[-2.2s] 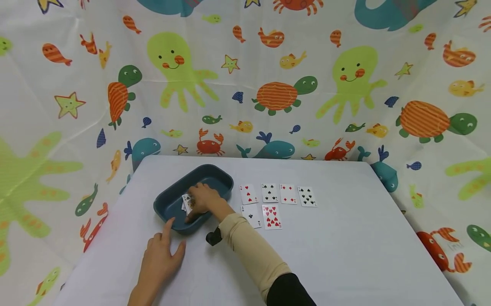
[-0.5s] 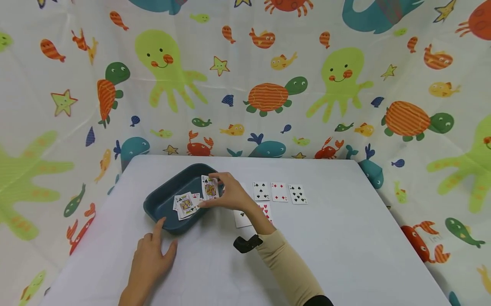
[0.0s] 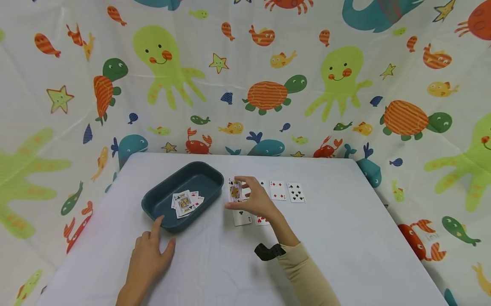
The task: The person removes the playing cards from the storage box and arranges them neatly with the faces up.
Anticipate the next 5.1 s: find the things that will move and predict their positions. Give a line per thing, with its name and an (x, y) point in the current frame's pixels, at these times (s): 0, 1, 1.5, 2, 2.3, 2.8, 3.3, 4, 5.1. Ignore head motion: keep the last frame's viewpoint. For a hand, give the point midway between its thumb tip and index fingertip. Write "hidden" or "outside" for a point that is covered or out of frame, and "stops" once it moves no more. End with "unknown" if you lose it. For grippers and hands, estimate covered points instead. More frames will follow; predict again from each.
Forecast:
king of spades card: (237, 191) (279, 209) (283, 214) stops
right hand: (226, 192) (270, 211) (274, 216) (273, 216) (273, 216) (260, 202) (227, 191) (183, 194) (172, 203)

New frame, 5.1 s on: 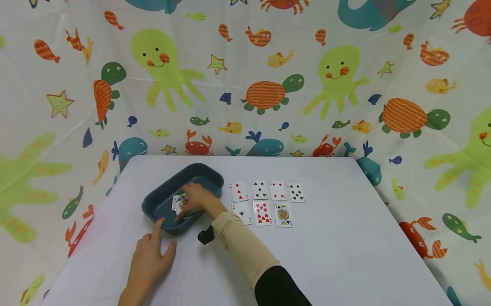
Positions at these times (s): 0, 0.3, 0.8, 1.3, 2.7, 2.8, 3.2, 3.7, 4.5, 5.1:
king of clubs card: (180, 203) (181, 203) (180, 203) (178, 196) (240, 188) (250, 190) (282, 203) (302, 216) stops
right hand: (172, 204) (173, 207) (174, 207) (169, 199) (230, 192) (241, 194) (273, 205) (294, 217) (295, 219) (278, 208)

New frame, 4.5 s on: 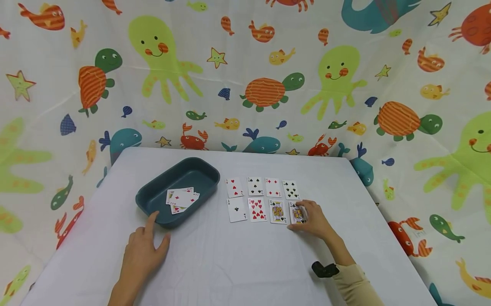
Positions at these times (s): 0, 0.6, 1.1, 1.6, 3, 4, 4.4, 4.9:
two of diamonds card: (181, 197) (181, 197) (181, 197) (181, 197) (177, 195) (175, 196) (174, 187) (182, 179)
right hand: (289, 216) (274, 205) (225, 194) (185, 194) (176, 195) (170, 199) (167, 191) (175, 183)

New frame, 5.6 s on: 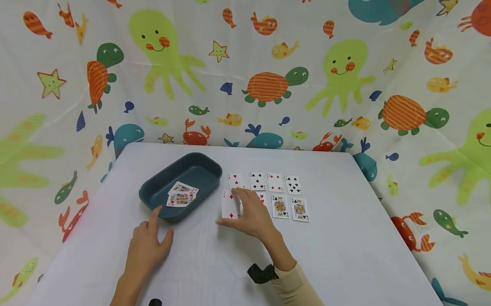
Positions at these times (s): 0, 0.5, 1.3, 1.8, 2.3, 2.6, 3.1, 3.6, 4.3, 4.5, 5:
two of diamonds card: (229, 205) (241, 231) (241, 232) (241, 233) (250, 238) stops
king of hearts card: (180, 200) (180, 200) (180, 200) (180, 200) (180, 200) (180, 200) (180, 200) (172, 200) (171, 197) stops
right hand: (220, 206) (232, 234) (231, 236) (230, 236) (202, 209) (188, 201) (175, 195) (169, 190) (167, 195) (167, 197) (163, 196)

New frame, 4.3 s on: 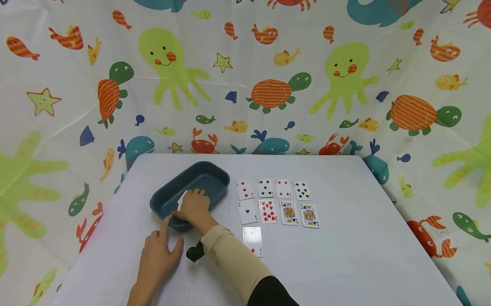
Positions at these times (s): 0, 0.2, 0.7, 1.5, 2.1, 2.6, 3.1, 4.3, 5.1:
king of hearts card: (180, 206) (180, 205) (179, 203) (179, 194) (192, 192) (211, 196) (239, 210) (272, 243) (275, 246)
right hand: (177, 204) (176, 205) (173, 204) (168, 195) (179, 192) (198, 195) (225, 210) (264, 251) (267, 255)

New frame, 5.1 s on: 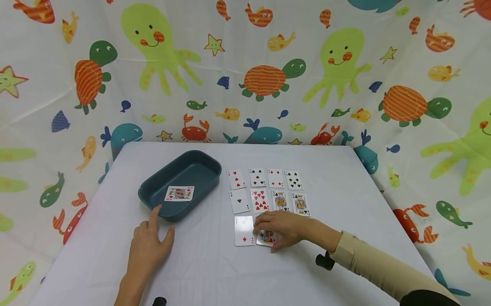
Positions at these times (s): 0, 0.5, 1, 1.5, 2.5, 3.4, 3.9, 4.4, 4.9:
diamond face card: (180, 194) (180, 194) (180, 194) (180, 194) (180, 194) (171, 194) (170, 191) hidden hidden
right hand: (258, 243) (259, 234) (252, 203) (229, 184) (172, 178) (169, 183) (168, 187) (164, 188) (161, 193)

